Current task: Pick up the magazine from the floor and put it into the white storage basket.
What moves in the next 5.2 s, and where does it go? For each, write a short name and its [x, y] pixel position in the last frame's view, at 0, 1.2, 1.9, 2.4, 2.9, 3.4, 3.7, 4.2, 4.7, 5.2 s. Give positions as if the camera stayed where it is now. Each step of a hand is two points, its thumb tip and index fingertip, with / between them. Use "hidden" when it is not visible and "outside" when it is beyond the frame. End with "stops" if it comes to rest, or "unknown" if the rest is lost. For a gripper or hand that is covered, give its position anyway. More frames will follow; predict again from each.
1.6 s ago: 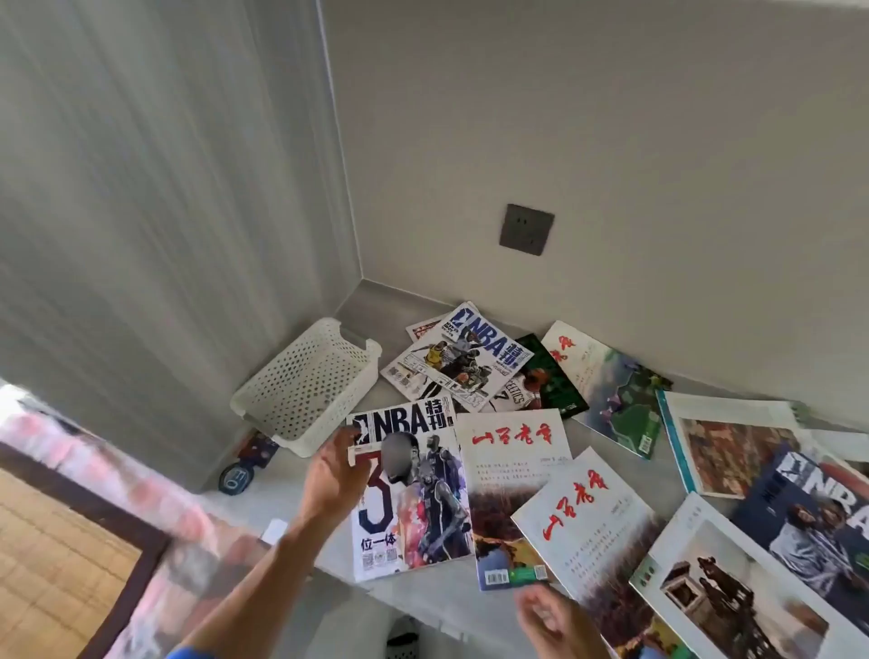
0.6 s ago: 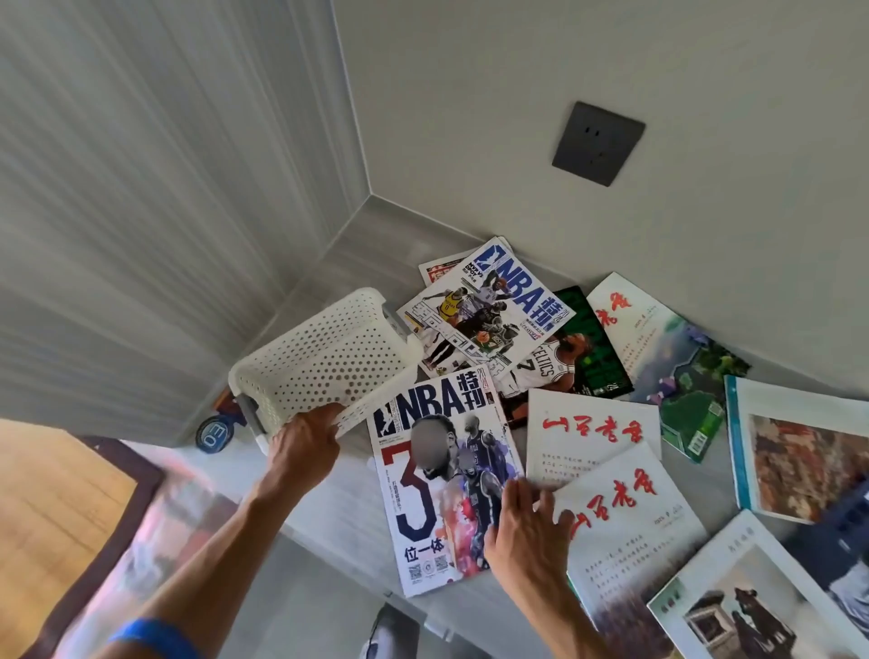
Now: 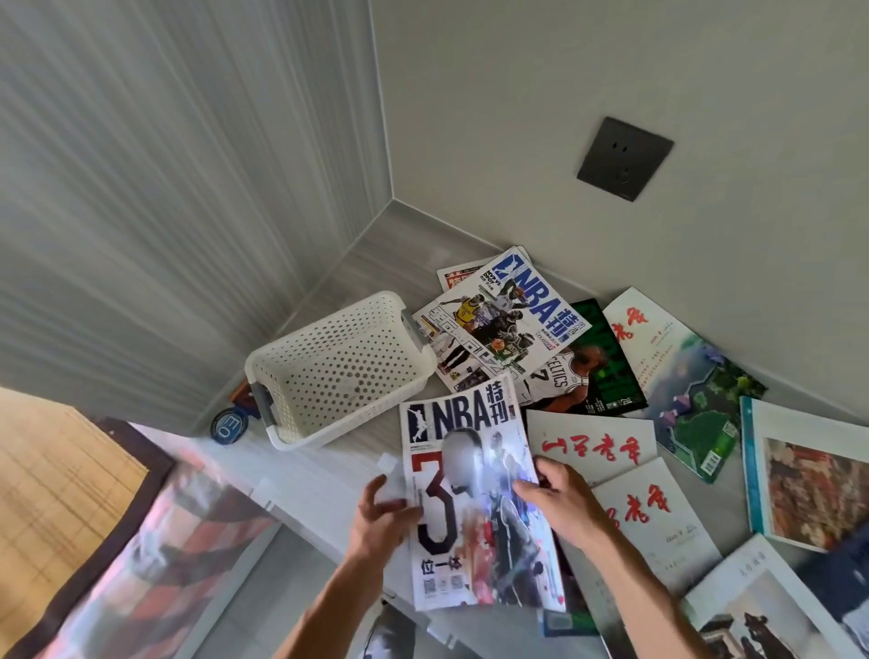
white perforated storage basket: [339, 370] [341, 374] [378, 487] [374, 508] [384, 508] [383, 523] stops
white NBA magazine with a large 3: [478, 492] [534, 306] [369, 370] [380, 408] [380, 408] [380, 408] [380, 408] [380, 408] [380, 408] hidden
red-title magazine with autumn forest cover: [654, 550] [654, 550] [654, 550] [654, 550] [654, 550] [639, 578] [656, 610] [588, 485] [364, 386] [374, 407]
red-title magazine with autumn forest cover: [592, 455] [592, 455] [592, 455] [592, 455] [592, 455] [592, 455] [592, 455] [592, 455] [592, 455] [601, 523]
left hand: [428, 520]/[404, 486] [340, 435]/[370, 407] [308, 420]/[310, 403] [292, 449]/[294, 412] [308, 477]/[287, 431] [594, 626]/[602, 613] [661, 631]/[646, 589] [546, 545]/[553, 516] [284, 422]/[301, 387] [387, 476]/[395, 476]
right hand: [513, 487]/[524, 467] [543, 342]/[545, 333] [419, 400]/[417, 370] [455, 429]/[474, 393] [470, 460]/[484, 431] outside/[635, 644] [641, 614]/[644, 587] [624, 526]/[628, 499] [441, 419]/[428, 411] [533, 515]/[539, 499]

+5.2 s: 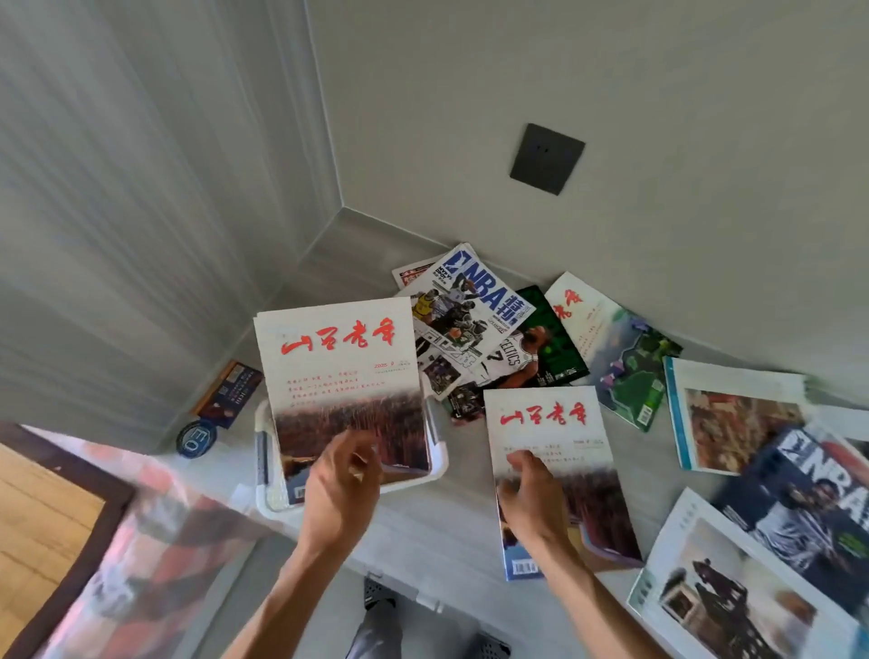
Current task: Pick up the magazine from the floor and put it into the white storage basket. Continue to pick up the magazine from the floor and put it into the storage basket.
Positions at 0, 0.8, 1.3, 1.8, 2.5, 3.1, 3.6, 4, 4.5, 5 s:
white perforated storage basket: [380, 486] [380, 486] [380, 486] [356, 493] [557, 561] [574, 499] stops
red-title magazine with autumn forest cover: [561, 478] [527, 489] [404, 362] [602, 406] stops
red-title magazine with green landscape cover: [733, 595] [733, 595] [733, 595] [733, 595] [733, 595] outside outside outside outside [668, 396]
left hand: [367, 454]/[375, 453] [528, 507]/[532, 483] [343, 408]/[349, 376] [269, 440]/[252, 412] [504, 500]/[518, 460] [532, 444]/[523, 421] [646, 597]/[672, 599] [732, 635]/[745, 565] [752, 597]/[763, 593] [586, 392]/[599, 389]
right hand: [501, 477]/[505, 462] [530, 573]/[515, 545] [491, 403]/[482, 399] [425, 436]/[418, 394] [655, 563]/[650, 557] [698, 568]/[711, 548] outside outside outside [723, 442]/[724, 428]

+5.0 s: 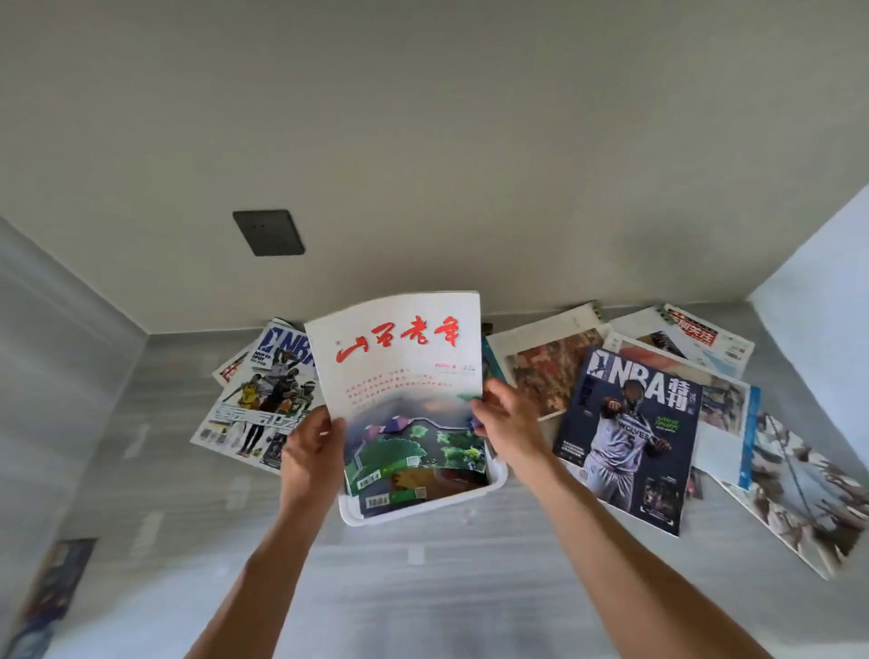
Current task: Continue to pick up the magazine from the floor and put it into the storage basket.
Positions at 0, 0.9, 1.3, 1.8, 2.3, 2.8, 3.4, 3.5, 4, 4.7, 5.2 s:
red-title magazine with green landscape cover: [405, 391] [399, 417] stops
magazine with girl and reaching hands cover: [804, 492] [804, 492] [781, 498] [778, 540] [789, 455] [694, 493] [404, 405] [400, 410] [404, 426] [423, 426] [423, 426]
dark blue NBA Wolves magazine: [629, 438] [629, 438] [629, 438] [629, 438] [629, 438] [629, 438] [629, 438] [629, 438] [629, 438] [624, 443] [670, 482]
left hand: [339, 421]/[350, 412] [622, 471]/[615, 433] [754, 499]/[739, 467] [769, 517]/[724, 515] [842, 525]/[857, 516] [667, 499]/[664, 480] [348, 429]/[357, 410] [345, 433]/[354, 418] [425, 460]/[421, 434] [592, 513]/[608, 492] [654, 494]/[648, 472]
right hand: [472, 406]/[462, 395] [716, 503]/[710, 492] [824, 509]/[847, 485] outside/[851, 586] [843, 512]/[802, 472] [752, 500]/[731, 472] [456, 384]/[444, 368] [447, 391]/[436, 376] [538, 485]/[534, 463] [678, 515]/[679, 510] [765, 568]/[758, 532]

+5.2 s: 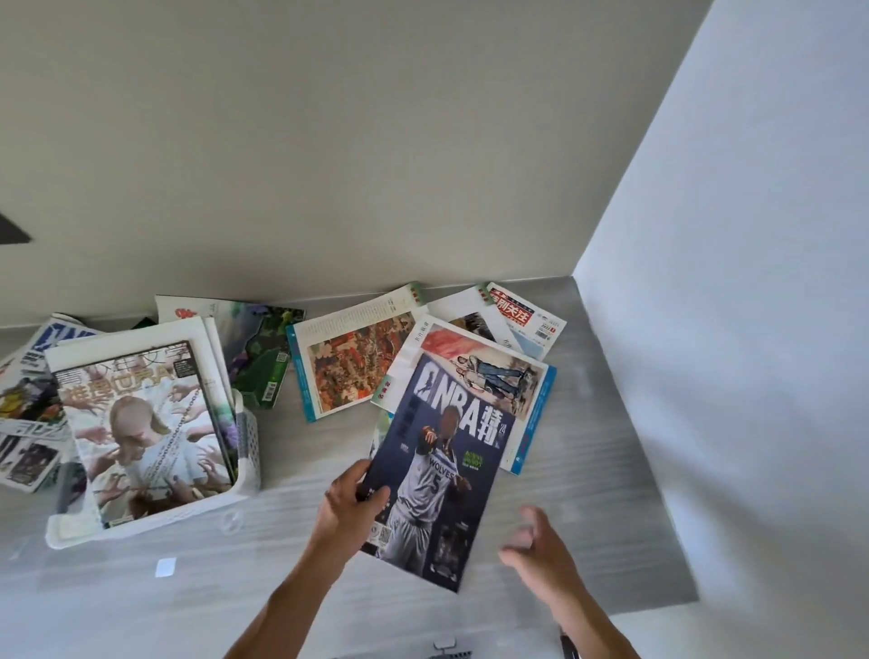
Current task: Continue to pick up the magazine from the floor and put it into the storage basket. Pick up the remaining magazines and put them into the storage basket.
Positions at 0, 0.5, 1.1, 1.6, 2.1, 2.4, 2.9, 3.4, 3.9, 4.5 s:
dark blue NBA Wolves magazine: [434, 472] [346, 420] [119, 393] [165, 421] [145, 422] stops
red-title magazine with purple night cover: [486, 383] [486, 383] [486, 383] [486, 383] [486, 383] [486, 383] [465, 387] [485, 439] [458, 465] [426, 450]
left hand: [386, 491]/[387, 467] [275, 467]/[273, 431] [12, 455]/[4, 422] [66, 461]/[62, 446] [80, 441]/[70, 413] [281, 451]/[289, 416] [365, 481]/[374, 448] [402, 478]/[410, 451] [391, 472]/[394, 460] [356, 517]/[360, 482]
right hand: [494, 555]/[510, 517] [401, 445]/[385, 416] [188, 383]/[171, 356] [205, 413]/[209, 388] [242, 434]/[237, 418] [406, 486]/[406, 469] [451, 469]/[467, 419] [482, 496]/[485, 491] [533, 485]/[522, 478] [475, 473]/[474, 455]

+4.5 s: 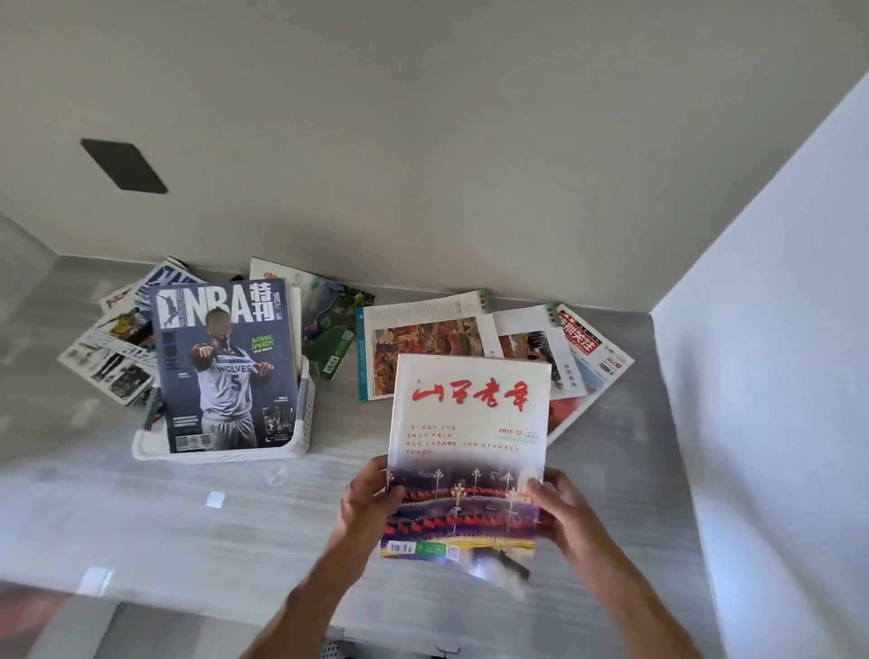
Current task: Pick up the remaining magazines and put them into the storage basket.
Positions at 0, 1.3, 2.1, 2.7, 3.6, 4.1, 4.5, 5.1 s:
white perforated storage basket: [224, 454] [246, 459] [265, 493] [265, 493] [265, 493] [265, 493] [265, 493] [308, 526]
red-title magazine with purple night cover: [466, 455] [276, 391] stops
English magazine with woman and pink title: [492, 568] [492, 568] [443, 441] [472, 442] [510, 465] [282, 404] [249, 397] [309, 438]
left hand: [391, 502]/[401, 470] [142, 426]/[157, 398] [281, 439]/[299, 407] [438, 494]/[435, 449] [473, 447]/[480, 413] [243, 421]/[243, 402] [200, 409]/[200, 395] [225, 482]/[244, 447]
right hand: [514, 490]/[515, 473] [282, 425]/[285, 419] [422, 483]/[438, 449] [487, 506]/[499, 483] [536, 433]/[530, 425] [342, 417]/[337, 400] [304, 399]/[299, 389] [358, 534]/[354, 516]

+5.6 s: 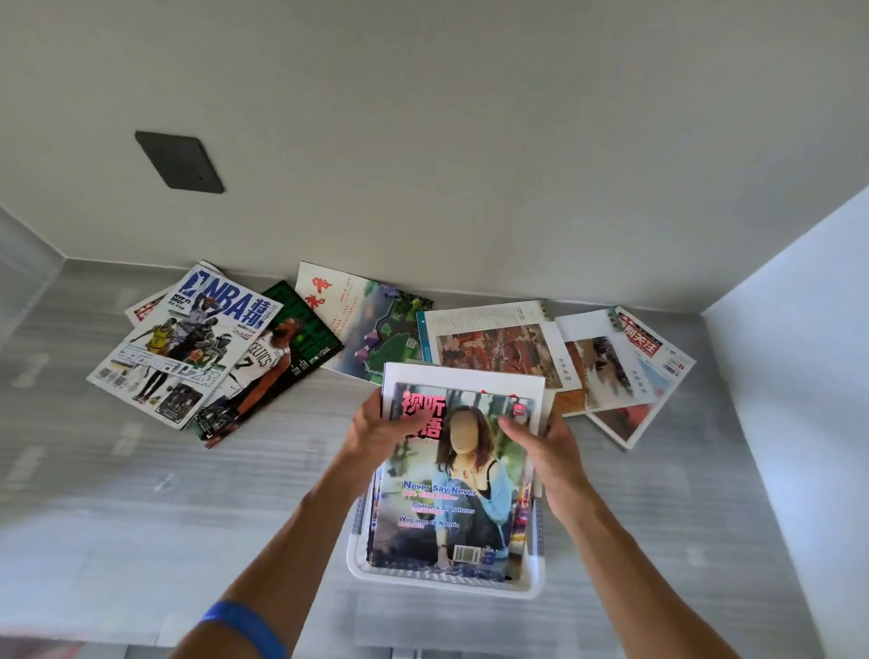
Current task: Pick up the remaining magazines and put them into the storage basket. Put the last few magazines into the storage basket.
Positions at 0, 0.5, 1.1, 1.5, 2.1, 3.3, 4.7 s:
white perforated storage basket: [445, 577] [445, 577] [450, 579] [428, 543] [399, 546] stops
English magazine with woman and pink title: [448, 480] [455, 475] [451, 460] [451, 460] [451, 460] [451, 460] hidden
red-title magazine with pink cover: [496, 347] [496, 347] [496, 347] [496, 347] [532, 373] [633, 386] [439, 443]
white magazine with orange landscape painting: [597, 364] [597, 364] [597, 364] [597, 364] [597, 364] [597, 364] [578, 390]
left hand: [428, 419]/[408, 398] [427, 439]/[407, 400] [366, 517]/[380, 455] [365, 482]/[350, 446] [538, 492]/[552, 464] [592, 407]/[587, 403] [539, 445]/[550, 432]
right hand: [497, 430]/[514, 411] [498, 442]/[507, 413] [527, 523]/[525, 499] [497, 468]/[509, 440] [567, 450]/[586, 404] [674, 414]/[715, 362] [598, 449]/[591, 445]

